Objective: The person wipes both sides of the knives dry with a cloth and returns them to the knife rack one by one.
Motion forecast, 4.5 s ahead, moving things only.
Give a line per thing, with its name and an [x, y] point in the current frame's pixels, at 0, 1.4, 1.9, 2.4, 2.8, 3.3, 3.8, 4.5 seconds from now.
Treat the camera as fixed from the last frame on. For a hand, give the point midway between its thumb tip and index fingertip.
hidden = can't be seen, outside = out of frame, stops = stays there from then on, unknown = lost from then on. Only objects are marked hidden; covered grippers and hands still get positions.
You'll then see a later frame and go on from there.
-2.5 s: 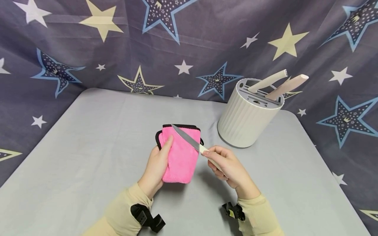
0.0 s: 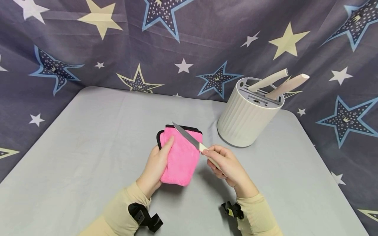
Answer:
pink cloth with black trim: [180, 155] [169, 142] [176, 146] [178, 148] [179, 149] [181, 150] [185, 152] [189, 160]
left hand: [171, 142] [162, 133] [170, 136] [173, 137] [176, 138] [180, 142] [184, 148] [189, 148]
right hand: [200, 154] [200, 149] [198, 148] [190, 152] [188, 154] [188, 155] [190, 152] [197, 147]

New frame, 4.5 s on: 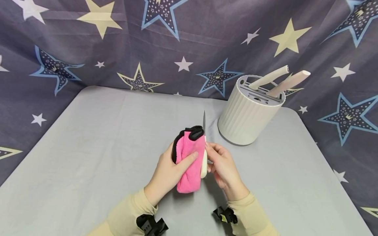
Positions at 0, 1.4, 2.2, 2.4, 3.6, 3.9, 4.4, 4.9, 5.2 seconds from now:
pink cloth with black trim: [190, 159] [187, 152] [191, 160] [189, 156] [179, 137] [182, 132] [185, 137] [191, 149] [193, 154]
small knife with cream handle: [205, 140] [202, 136] [207, 127] [208, 126] [200, 129] [197, 129] [198, 130] [205, 128] [207, 124]
left hand: [190, 146] [183, 137] [189, 144] [186, 143] [176, 126] [179, 123] [182, 128] [190, 138] [193, 143]
right hand: [198, 145] [194, 139] [200, 129] [203, 128] [192, 129] [190, 128] [190, 127] [194, 124] [198, 123]

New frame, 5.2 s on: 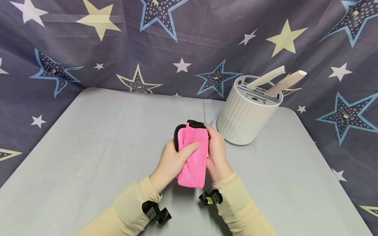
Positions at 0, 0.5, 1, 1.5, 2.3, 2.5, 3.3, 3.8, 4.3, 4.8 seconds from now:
pink cloth with black trim: [192, 154] [191, 154] [190, 152] [187, 148] [177, 136] [179, 138] [191, 152] [192, 154] [183, 151] [175, 148]
small knife with cream handle: [206, 125] [206, 125] [204, 127] [201, 129] [193, 138] [195, 138] [206, 127] [214, 121] [228, 107] [259, 89]
left hand: [191, 143] [190, 141] [189, 140] [185, 137] [174, 126] [176, 128] [189, 142] [190, 141] [180, 138] [172, 136]
right hand: [196, 123] [194, 123] [195, 127] [192, 127] [186, 137] [187, 136] [195, 130] [208, 120] [223, 108] [252, 90]

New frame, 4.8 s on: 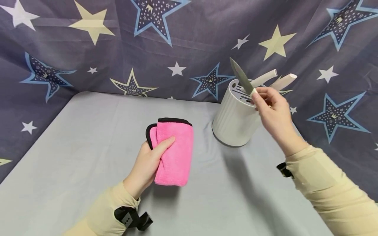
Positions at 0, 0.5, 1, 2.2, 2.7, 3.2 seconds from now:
pink cloth with black trim: [173, 151] [166, 151] [158, 152] [150, 158] stops
small knife with cream handle: [253, 92] [275, 90] [284, 94] [265, 95] [257, 97] [255, 99]
left hand: [170, 139] [163, 141] [154, 143] [142, 147] [138, 148] [133, 145]
right hand: [247, 93] [271, 90] [281, 92] [265, 92] [258, 96] [256, 96]

